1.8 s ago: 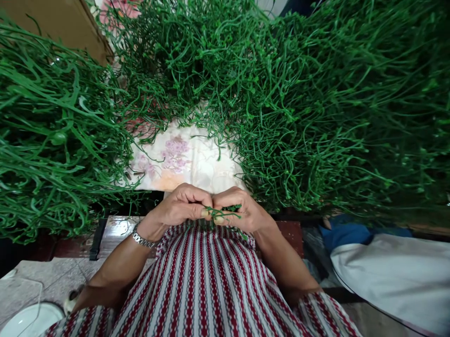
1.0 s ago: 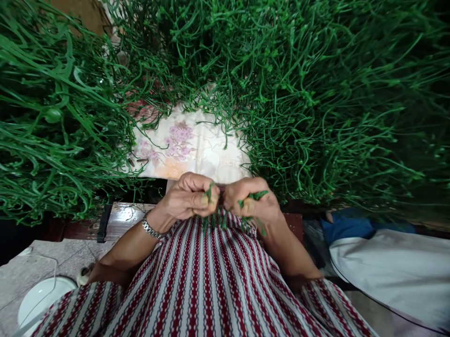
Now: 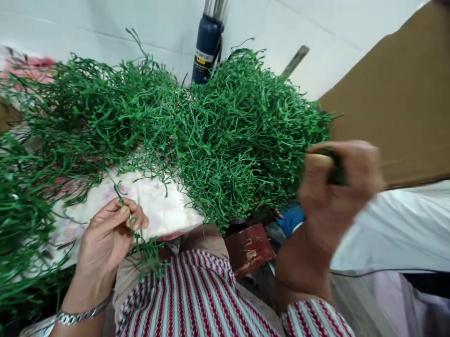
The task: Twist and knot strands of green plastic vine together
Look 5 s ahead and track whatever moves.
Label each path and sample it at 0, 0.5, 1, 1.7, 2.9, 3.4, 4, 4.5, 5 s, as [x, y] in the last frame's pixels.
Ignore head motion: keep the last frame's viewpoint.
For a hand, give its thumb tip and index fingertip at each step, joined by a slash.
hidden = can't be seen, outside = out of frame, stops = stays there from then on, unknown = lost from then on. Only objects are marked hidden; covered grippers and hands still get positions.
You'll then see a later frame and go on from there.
branching green vine sprig: [134, 229] [140, 227] [136, 226] [131, 211] [130, 228] [133, 233] [138, 232] [141, 226] [143, 230]
left hand: [133, 209]/[133, 207] [141, 214]/[140, 211] [136, 212]/[136, 211] [133, 200]/[133, 201] [135, 238]/[134, 242] [135, 237]/[131, 243] [139, 238]/[136, 244] [143, 241]/[141, 243] [143, 240]/[144, 244]

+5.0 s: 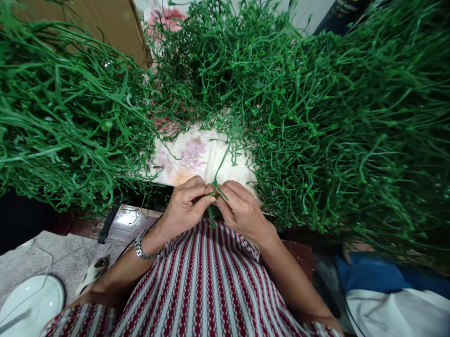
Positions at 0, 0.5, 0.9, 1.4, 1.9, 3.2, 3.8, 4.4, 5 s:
branching green vine sprig: [215, 187] [217, 207] [212, 235] [209, 187] [220, 193] [221, 203] [217, 220] [203, 180] [199, 183]
left hand: [215, 195]/[214, 199] [212, 217]/[194, 224] [205, 233]/[202, 238] [211, 203]/[213, 202] [212, 203]/[213, 204] [210, 215]/[198, 219] [214, 244]/[192, 244] [211, 196]/[207, 200] [206, 190]/[204, 194]
right hand: [218, 198]/[209, 192] [220, 214]/[219, 221] [228, 238]/[230, 247] [212, 205]/[209, 194] [213, 208]/[217, 206] [214, 216]/[217, 216] [215, 238]/[217, 246] [219, 191]/[214, 193] [207, 202]/[212, 208]

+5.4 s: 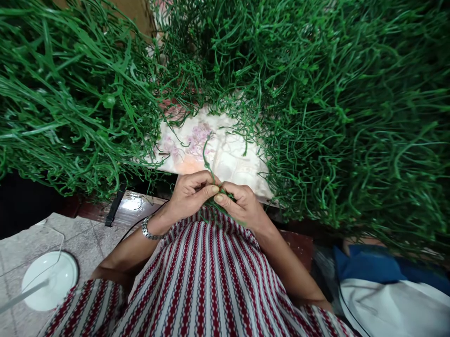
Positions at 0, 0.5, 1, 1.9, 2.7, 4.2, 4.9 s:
branching green vine sprig: [212, 175] [211, 183] [208, 184] [200, 167] [205, 174] [210, 181] [206, 194]
small bunch of green vine strands: [228, 196] [232, 196] [227, 207] [227, 192] [231, 200] [232, 199] [239, 210]
left hand: [219, 187]/[214, 194] [219, 188]/[220, 192] [216, 178]/[213, 184] [222, 178]/[220, 180] [217, 173]/[210, 181] [229, 196]/[221, 199] [226, 203]/[219, 211]
right hand: [215, 196]/[226, 204] [222, 195]/[229, 205] [220, 203]/[231, 212] [213, 195]/[216, 195] [221, 200]/[219, 204] [224, 202]/[227, 200] [226, 215]/[229, 219]

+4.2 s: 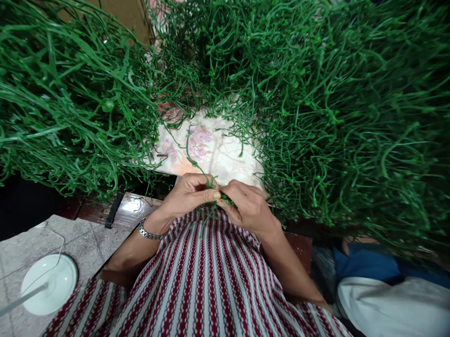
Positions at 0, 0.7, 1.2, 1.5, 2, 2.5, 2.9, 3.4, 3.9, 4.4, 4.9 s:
branching green vine sprig: [205, 181] [201, 193] [204, 198] [201, 191] [202, 178] [212, 184] [206, 178] [203, 179] [201, 175] [189, 168] [205, 170]
small bunch of green vine strands: [227, 198] [233, 208] [233, 209] [230, 199] [220, 205] [226, 210] [233, 195] [226, 196] [225, 233] [253, 193] [227, 195]
left hand: [223, 196]/[216, 198] [220, 202]/[214, 210] [219, 200]/[213, 208] [216, 194]/[221, 195] [209, 184]/[204, 202] [222, 193]/[210, 210] [214, 180]/[213, 199] [213, 183]/[216, 199] [208, 181]/[194, 201] [200, 173]/[204, 191] [213, 180]/[222, 177]
right hand: [219, 201]/[222, 200] [220, 213]/[224, 217] [224, 213]/[224, 216] [216, 199]/[221, 206] [209, 208]/[219, 214] [218, 216]/[227, 220] [221, 197]/[225, 201] [214, 196]/[222, 202] [216, 230]/[227, 236] [237, 193]/[231, 189] [215, 194]/[215, 196]

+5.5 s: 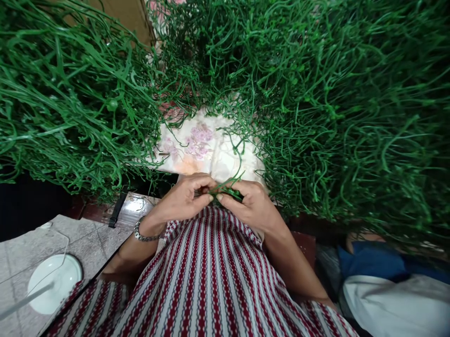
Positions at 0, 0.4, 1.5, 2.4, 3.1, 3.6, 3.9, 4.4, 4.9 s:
branching green vine sprig: [226, 183] [225, 181] [229, 192] [219, 168] [220, 168] [214, 165] [219, 161] [216, 146] [224, 149]
small bunch of green vine strands: [233, 195] [233, 194] [232, 204] [244, 190] [236, 196] [239, 197] [243, 194] [275, 204] [236, 193]
left hand: [209, 196]/[212, 199] [216, 190]/[214, 194] [220, 199]/[213, 206] [224, 181]/[221, 185] [229, 180]/[226, 183] [232, 175]/[223, 184] [238, 169]/[227, 179] [236, 152]/[225, 161] [236, 161]/[224, 173]
right hand: [220, 196]/[215, 196] [217, 196]/[217, 191] [225, 204]/[220, 206] [235, 187]/[231, 187] [220, 198]/[230, 200] [225, 196]/[225, 201] [233, 191]/[229, 197] [258, 200]/[253, 200] [234, 188]/[228, 172]

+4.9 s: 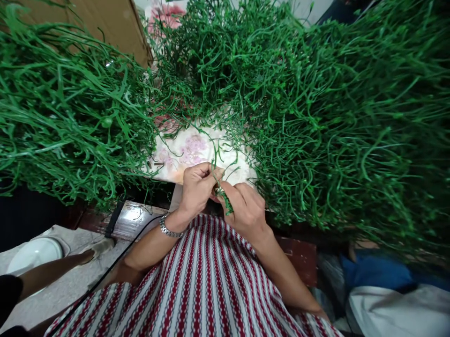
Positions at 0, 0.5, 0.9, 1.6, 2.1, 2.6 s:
branching green vine sprig: [214, 159] [214, 158] [211, 155] [214, 154] [224, 162] [213, 163]
small bunch of green vine strands: [226, 201] [229, 200] [219, 201] outside hidden hidden
left hand: [226, 170]/[215, 182] [225, 169]/[218, 180] [222, 156]/[220, 165] [224, 167]/[221, 173] [229, 178]/[225, 184] [214, 183]/[207, 198]
right hand: [225, 196]/[218, 181] [223, 195]/[223, 190] [211, 205]/[214, 214] [429, 175]/[437, 168] [375, 204]/[411, 170] [345, 190]/[361, 169]

